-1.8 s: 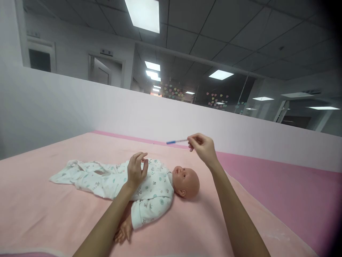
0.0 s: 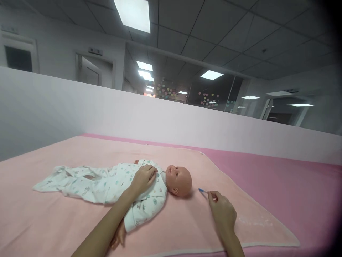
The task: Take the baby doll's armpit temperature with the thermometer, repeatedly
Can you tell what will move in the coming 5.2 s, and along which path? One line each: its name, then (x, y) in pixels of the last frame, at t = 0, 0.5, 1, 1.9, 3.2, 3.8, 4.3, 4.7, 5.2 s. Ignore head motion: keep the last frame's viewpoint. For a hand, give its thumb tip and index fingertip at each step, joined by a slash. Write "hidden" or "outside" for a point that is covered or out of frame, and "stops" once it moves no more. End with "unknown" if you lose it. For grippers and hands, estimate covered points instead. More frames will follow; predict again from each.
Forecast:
thin thermometer with blue cap: (207, 193) (202, 197) stops
left hand: (154, 173)/(157, 173) (156, 173)/(159, 172) (155, 172)/(158, 172) (155, 172)/(158, 172) (155, 171)/(158, 172) (156, 172)/(157, 174) (157, 171)/(159, 172) (148, 163)/(151, 168) (144, 170)/(144, 175)
right hand: (212, 193)/(210, 195) (206, 201)/(207, 205) (159, 177)/(156, 177) (160, 177)/(156, 176) (159, 175)/(156, 172) (159, 178)/(155, 176) (160, 174)/(156, 173) (160, 176)/(156, 171) (147, 176)/(147, 176)

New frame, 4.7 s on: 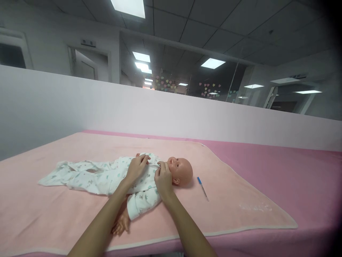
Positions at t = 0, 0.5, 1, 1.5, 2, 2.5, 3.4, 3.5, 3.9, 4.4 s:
left hand: (148, 156)/(151, 161) (144, 163)/(145, 168) (143, 163)/(144, 168) (143, 162)/(145, 167) (143, 162)/(145, 167) (143, 162)/(145, 166) (143, 162)/(145, 166) (143, 162)/(146, 165) stops
right hand: (161, 168)/(157, 164) (148, 169)/(148, 169) (146, 168)/(145, 168) (146, 167)/(145, 167) (146, 168)/(146, 167) (147, 168)/(147, 167) (148, 166)/(147, 165) (147, 167)/(147, 167) (147, 167)/(147, 167) (147, 167)/(146, 169)

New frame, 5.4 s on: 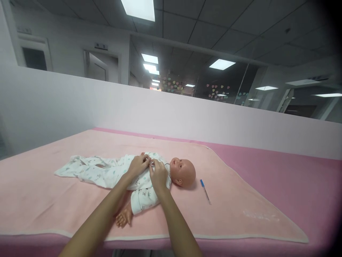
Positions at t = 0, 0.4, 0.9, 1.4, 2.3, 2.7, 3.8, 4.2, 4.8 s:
white patterned baby onesie: (121, 174) (124, 178) (123, 180) (123, 181) (123, 181) (124, 181) (126, 174) stops
left hand: (150, 159)/(150, 163) (142, 161)/(138, 167) (134, 165)/(135, 169) (136, 164)/(135, 168) stops
right hand: (152, 165)/(151, 161) (152, 167)/(148, 162) (136, 169)/(132, 163) (138, 168)/(136, 165) (138, 167)/(137, 167) (137, 168)/(136, 169) (126, 175)/(109, 172) unknown

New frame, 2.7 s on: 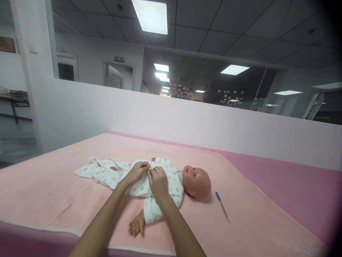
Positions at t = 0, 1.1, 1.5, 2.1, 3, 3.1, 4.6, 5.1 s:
white patterned baby onesie: (137, 185) (144, 179) stops
right hand: (150, 172)/(149, 174) (145, 180)/(129, 176) unknown

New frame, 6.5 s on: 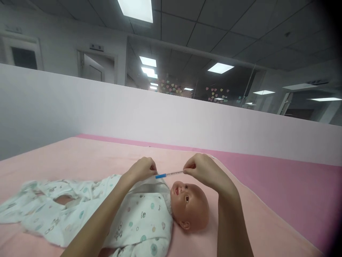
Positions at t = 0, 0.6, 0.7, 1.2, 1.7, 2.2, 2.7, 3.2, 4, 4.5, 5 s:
left hand: (155, 172)/(156, 175) (162, 168)/(160, 173) (162, 168)/(159, 172) (158, 172)/(155, 178) (148, 174)/(150, 174) (148, 173)/(147, 174) (149, 175)/(148, 173) (149, 176)/(149, 175) (151, 178)/(149, 180) (151, 178)/(150, 179) (154, 177)/(149, 179)
right hand: (191, 172)/(188, 179) (182, 169)/(180, 167) (179, 169)/(178, 166) (165, 180)/(161, 182) (163, 181)/(159, 179) (159, 182)/(155, 178) (159, 180)/(155, 180) (157, 181)/(152, 180) (157, 180)/(152, 176) (157, 183)/(152, 172) (165, 183)/(160, 183)

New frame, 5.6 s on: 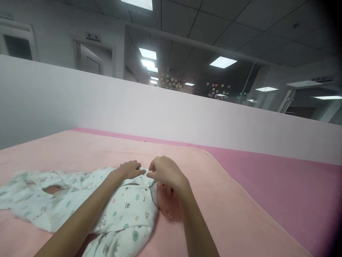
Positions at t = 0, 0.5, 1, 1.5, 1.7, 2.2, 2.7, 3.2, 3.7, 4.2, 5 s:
right hand: (151, 174)/(150, 172) (179, 166)/(175, 170) (182, 171)/(170, 176) (181, 171)/(169, 175) (180, 173)/(168, 179) (180, 173)/(168, 180) (179, 171)/(170, 174) (179, 174)/(165, 183) (184, 174)/(167, 179) (184, 174)/(170, 176) (181, 176)/(166, 184)

